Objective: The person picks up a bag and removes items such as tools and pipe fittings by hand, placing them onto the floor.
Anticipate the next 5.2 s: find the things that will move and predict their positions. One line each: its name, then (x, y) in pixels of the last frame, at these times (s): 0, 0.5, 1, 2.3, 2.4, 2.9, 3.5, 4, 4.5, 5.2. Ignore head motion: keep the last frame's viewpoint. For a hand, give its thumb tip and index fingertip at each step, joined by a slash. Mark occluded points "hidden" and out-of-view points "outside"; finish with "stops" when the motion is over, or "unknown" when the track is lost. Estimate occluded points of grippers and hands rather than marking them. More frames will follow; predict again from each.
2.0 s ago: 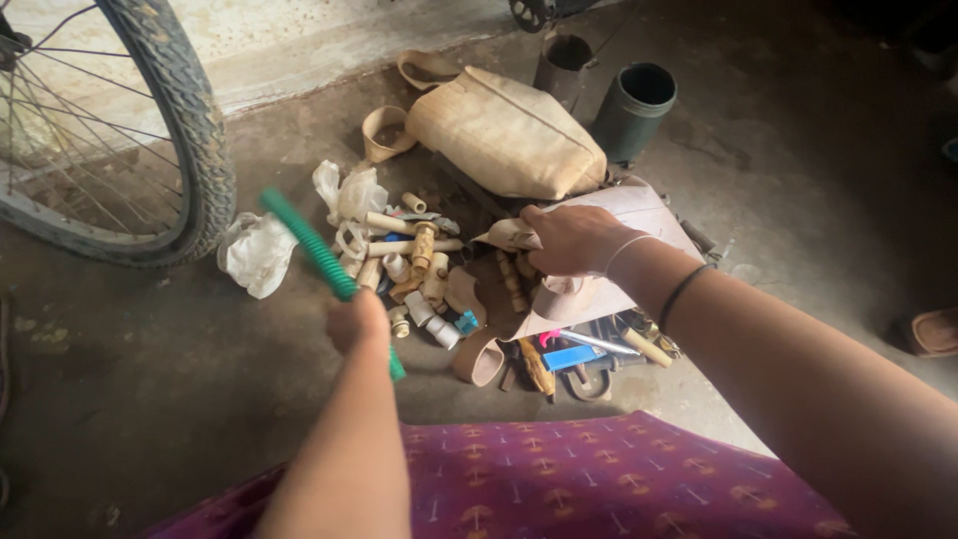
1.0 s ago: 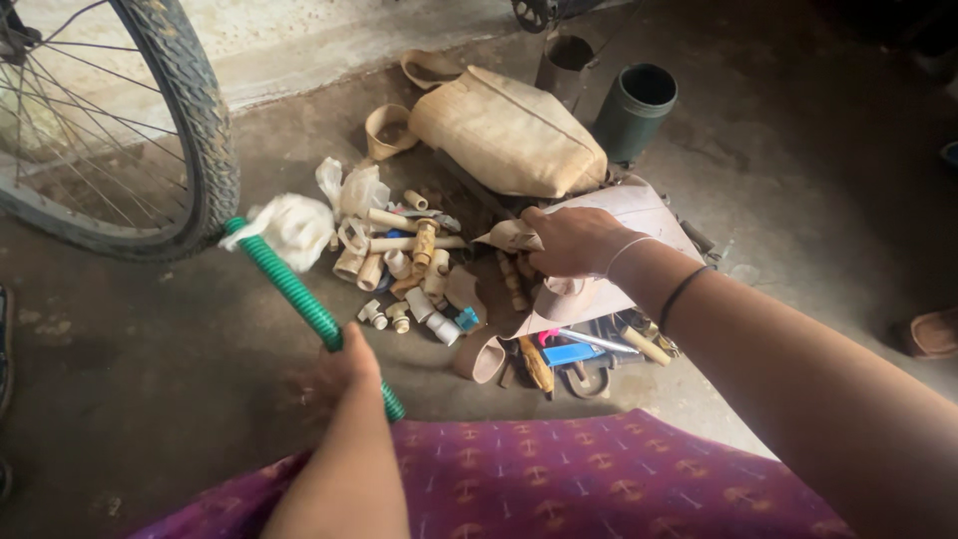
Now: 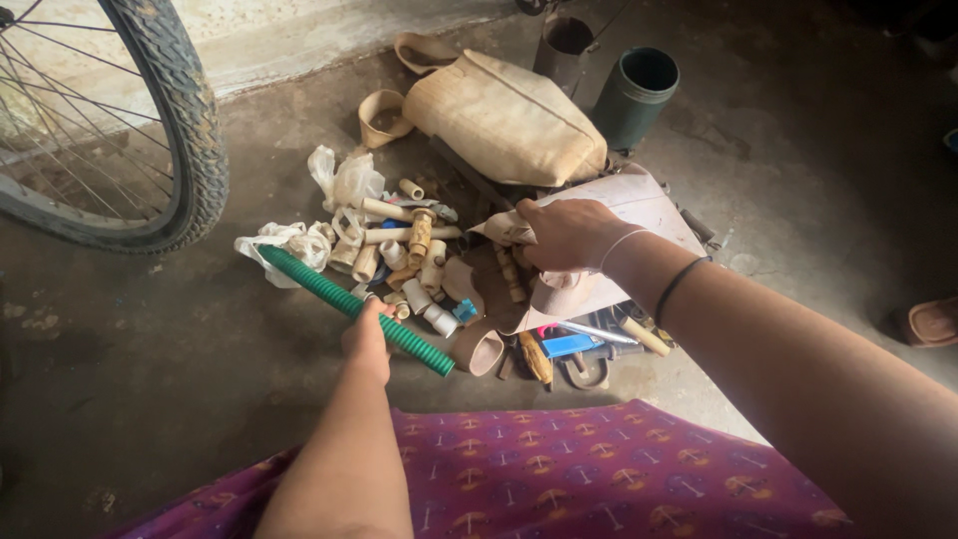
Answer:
green ribbed hose: (352, 305) (357, 292) (354, 299) (417, 238) (416, 219) (339, 273) (414, 254) (382, 271) (377, 288) (486, 270)
left hand: (379, 300)/(390, 306) (376, 282)/(386, 279) (371, 290)/(380, 286) (444, 216)/(414, 239) (446, 192)/(429, 206) (364, 273)/(381, 260) (337, 287)/(363, 278) (281, 293)/(311, 276) (325, 313)/(353, 284) (458, 297)/(463, 259)

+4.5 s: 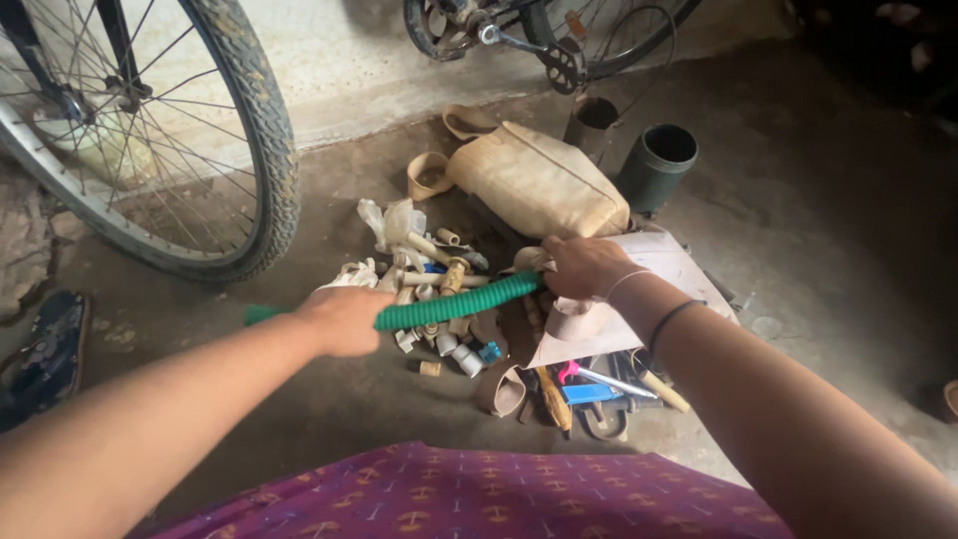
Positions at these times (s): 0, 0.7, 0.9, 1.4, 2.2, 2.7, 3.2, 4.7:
green ribbed hose: (412, 314) (509, 303) (508, 315) (506, 340) (506, 303) (537, 305) (508, 289) (515, 298)
left hand: (366, 334)/(391, 310) (483, 327)/(489, 293) (517, 327)/(512, 279) (472, 396)/(443, 380) (494, 326)/(487, 289) (536, 312)/(529, 291) (515, 298)/(501, 301) (481, 342)/(484, 332)
right hand: (547, 275)/(550, 255) (544, 282)/(549, 258) (546, 283)/(548, 257) (549, 283)/(548, 255) (545, 289)/(546, 259) (545, 292)/(546, 261) stops

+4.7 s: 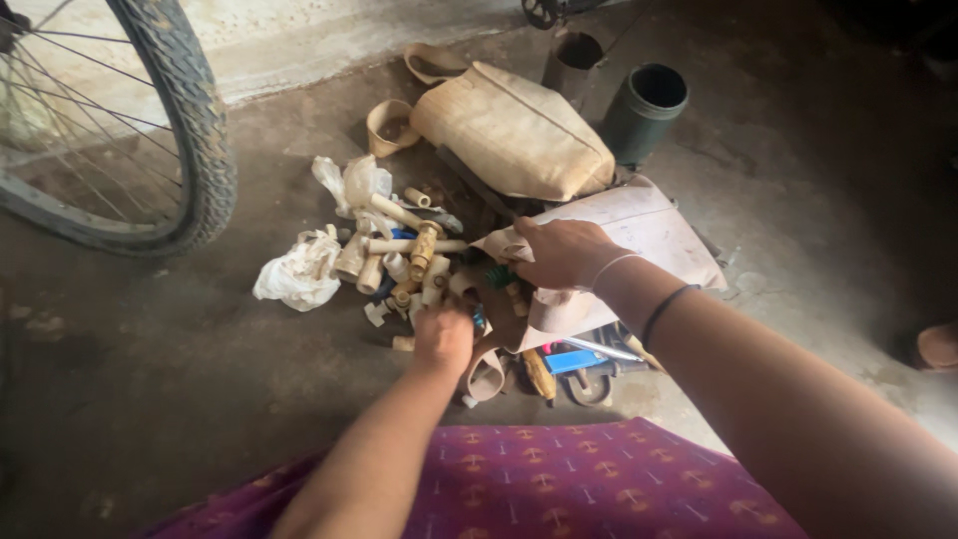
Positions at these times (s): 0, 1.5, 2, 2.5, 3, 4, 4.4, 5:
small cream pipe fittings: (385, 308) hidden hidden (396, 287) (459, 310) hidden hidden hidden
left hand: (460, 320)/(463, 308) (426, 260)/(427, 265) (408, 338)/(409, 297) (410, 299)/(401, 290) (465, 286)/(451, 316) (408, 316)/(406, 306) (403, 354)/(401, 318) (423, 341)/(403, 321)

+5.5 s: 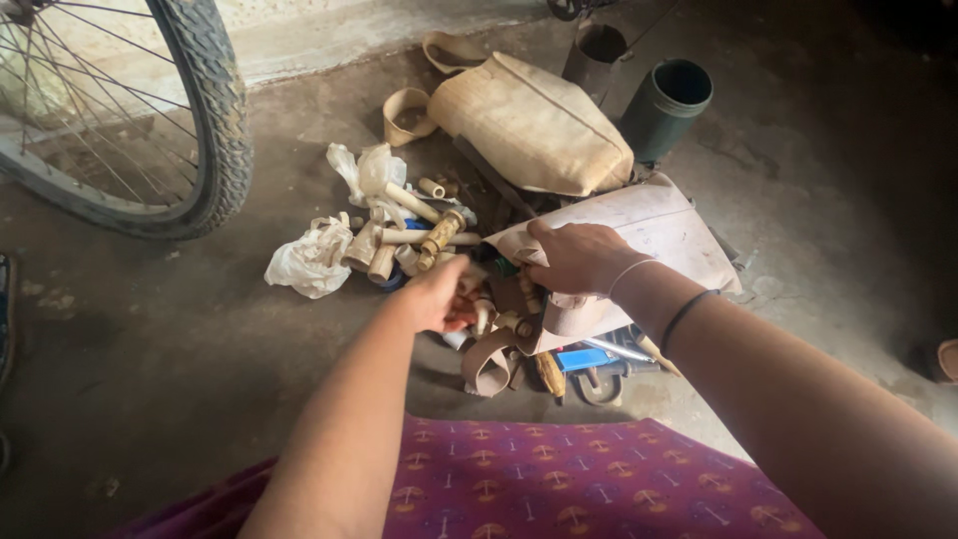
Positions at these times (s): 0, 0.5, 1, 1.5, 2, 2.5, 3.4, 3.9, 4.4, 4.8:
pale pink tool bag: (635, 255) (636, 256) (639, 256) (637, 257) (638, 262) (636, 256) (628, 254) (611, 263) (590, 257) (583, 249)
left hand: (468, 263)/(474, 297) (530, 294)/(545, 286) (510, 318)/(513, 303) (515, 328)/(521, 311) (515, 299)/(527, 295) (553, 201)/(503, 166) (632, 177)/(574, 177) (600, 184)/(579, 189) (533, 159)/(525, 184) (420, 262)/(416, 261)
right hand: (535, 276)/(537, 237) (537, 277)/(538, 237) (536, 276)/(538, 237) (534, 276)/(537, 234) (546, 264)/(539, 230) (662, 158)/(634, 135) (667, 151)/(688, 109) (575, 157)/(600, 111) (601, 123)/(590, 89) (603, 124)/(582, 96)

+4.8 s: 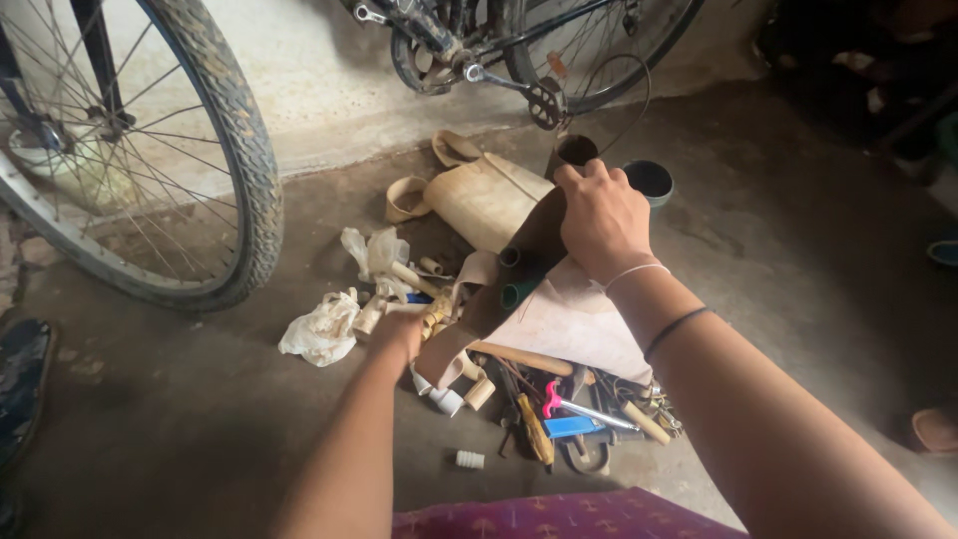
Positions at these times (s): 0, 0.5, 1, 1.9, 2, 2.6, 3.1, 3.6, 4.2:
handful of white and tan pipe fittings: (442, 395) (452, 400) (447, 384) (378, 314) (384, 310) (435, 245) (494, 221) (517, 257) hidden
left hand: (426, 321)/(421, 321) (449, 419)/(449, 352) (444, 397)/(436, 356) (387, 312)/(389, 320) (376, 297)/(388, 319) (426, 207)/(446, 243) (469, 169)/(506, 214) (523, 222)/(525, 244) (532, 262)/(542, 229)

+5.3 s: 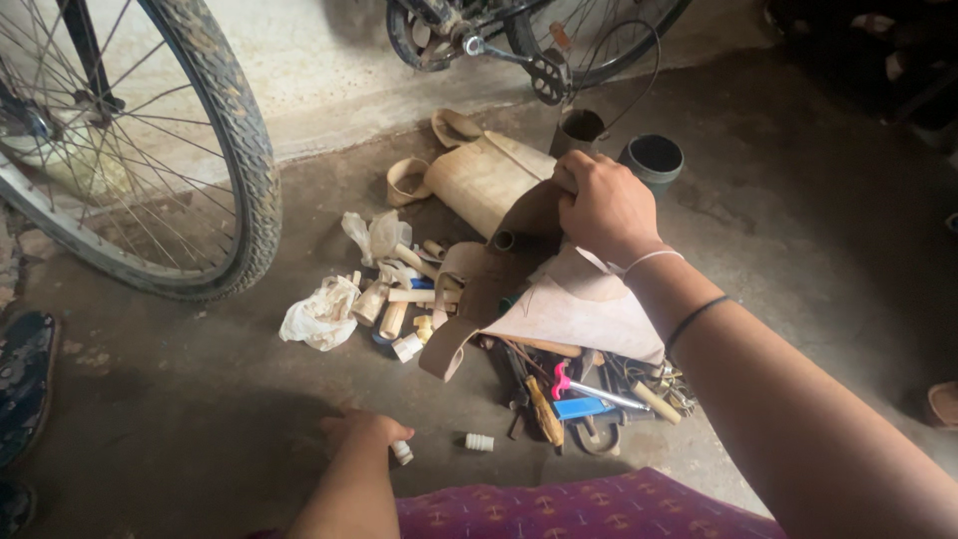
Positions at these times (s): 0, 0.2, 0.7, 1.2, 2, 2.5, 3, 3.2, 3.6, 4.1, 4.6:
pale pink tool bag: (563, 299) (564, 299) (566, 296) (565, 297) (571, 300) (590, 301) (574, 301) (574, 304) (573, 304) (587, 306) (574, 304)
cream pipe tee fitting: hidden (395, 467) (419, 414) (446, 409) (504, 400) (526, 345) (483, 292) (482, 290) (514, 243) hidden hidden
short white ribbed connector: (479, 442) (479, 442) (479, 442) (479, 442) (531, 388) hidden hidden hidden hidden hidden hidden
white hose nipple fitting: (401, 451) (403, 448) (440, 411) (479, 381) stops
left hand: (410, 426)/(339, 414) (408, 430)/(363, 419) (417, 381)/(415, 383) (469, 427)/(463, 370) (532, 381)/(527, 395) (576, 328)/(571, 339) (526, 263)/(499, 247) (527, 253)/(496, 263) (501, 172)/(486, 204) (558, 220)/(542, 235) (524, 211)/(500, 240)

